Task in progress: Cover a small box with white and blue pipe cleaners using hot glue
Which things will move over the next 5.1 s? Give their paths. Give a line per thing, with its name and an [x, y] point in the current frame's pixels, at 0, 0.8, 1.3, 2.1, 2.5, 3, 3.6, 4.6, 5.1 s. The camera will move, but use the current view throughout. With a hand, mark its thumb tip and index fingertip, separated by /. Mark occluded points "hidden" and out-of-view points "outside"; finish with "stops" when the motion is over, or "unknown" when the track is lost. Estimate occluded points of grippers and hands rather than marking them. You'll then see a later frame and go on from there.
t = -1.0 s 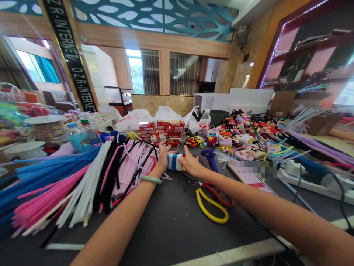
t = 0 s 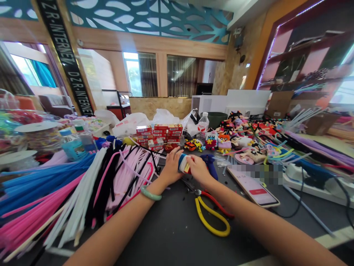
small box wrapped in white and blue pipe cleaners: [184, 164] [187, 171] [179, 160] [183, 164] [185, 166] [186, 166] [185, 167] [176, 162] [175, 161]
dark blue hot glue gun: [210, 163] [210, 163] [210, 163] [210, 163] [210, 163] [210, 163] [210, 163] [211, 160] [223, 170]
left hand: [186, 172]/[185, 152] [178, 174]/[188, 162] [183, 168]/[179, 160] [185, 172]/[182, 162] [187, 174]/[184, 165] [185, 171]/[182, 164] [185, 172]/[182, 164] [174, 160]/[172, 158] [169, 157]/[170, 154]
right hand: [182, 157]/[183, 154] [189, 161]/[186, 164] [200, 188]/[197, 179] [215, 189]/[210, 175] [214, 184]/[209, 177] [217, 183]/[209, 174] [218, 180]/[215, 177] [212, 169]/[212, 176] [219, 181]/[222, 188]

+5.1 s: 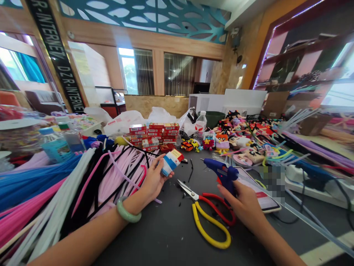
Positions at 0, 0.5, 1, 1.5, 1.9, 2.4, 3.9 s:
small box wrapped in white and blue pipe cleaners: [171, 163] [171, 164] [174, 167] [179, 169] [181, 171] [180, 171] [182, 173]
dark blue hot glue gun: [223, 173] [210, 189] [221, 190] [214, 195] [214, 194] [213, 196] [213, 199]
left hand: [165, 158]/[165, 156] [178, 173]/[168, 158] [180, 177]/[171, 161] [183, 181]/[176, 163] [185, 183]/[179, 165] [183, 182]/[178, 165] [186, 184]/[182, 166]
right hand: [218, 185]/[221, 192] [209, 202]/[206, 197] [213, 207]/[209, 202] [208, 212]/[204, 206] [208, 210]/[208, 207] [207, 210]/[210, 210] [209, 212]/[214, 218]

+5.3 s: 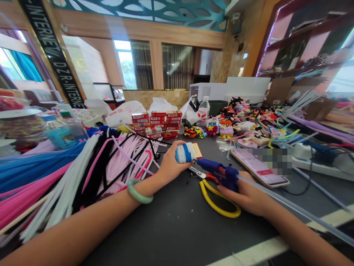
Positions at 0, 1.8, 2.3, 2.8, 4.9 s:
dark blue hot glue gun: [221, 172] [225, 169] [229, 169] [233, 169] [217, 146]
left hand: [192, 163]/[186, 146] [194, 159]/[185, 145] [194, 159]/[185, 145] [195, 160]/[186, 146] [191, 155]/[181, 142]
right hand: [217, 184]/[221, 190] [218, 182]/[217, 181] unknown

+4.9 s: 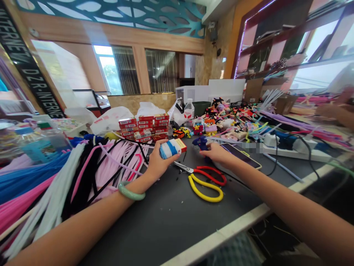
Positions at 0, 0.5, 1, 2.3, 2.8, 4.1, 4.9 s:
small box wrapped in white and blue pipe cleaners: [172, 149] [173, 149] [174, 149] [181, 151] [192, 160] stops
left hand: [179, 154]/[168, 143] [179, 155]/[169, 143] [180, 156]/[171, 143] [186, 161]/[178, 144] [202, 173]/[186, 152] stops
right hand: [200, 150]/[201, 147] [234, 146]/[235, 143] [239, 144]/[241, 144] [250, 191]/[239, 178] [208, 171]/[200, 160] [203, 170]/[200, 160] [202, 168]/[200, 159]

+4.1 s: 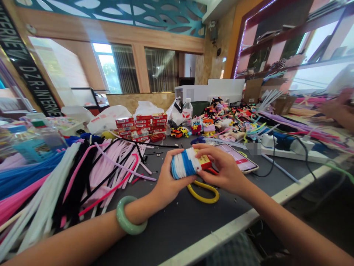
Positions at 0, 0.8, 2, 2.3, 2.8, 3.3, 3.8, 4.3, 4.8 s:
right hand: [199, 170]/[196, 160] [198, 168]/[195, 159] [196, 168]/[192, 160] [196, 168]/[193, 161] [196, 167]/[193, 163] [196, 168]/[194, 164] [195, 171]/[195, 170] [194, 174]/[196, 172] [195, 174]/[196, 174]

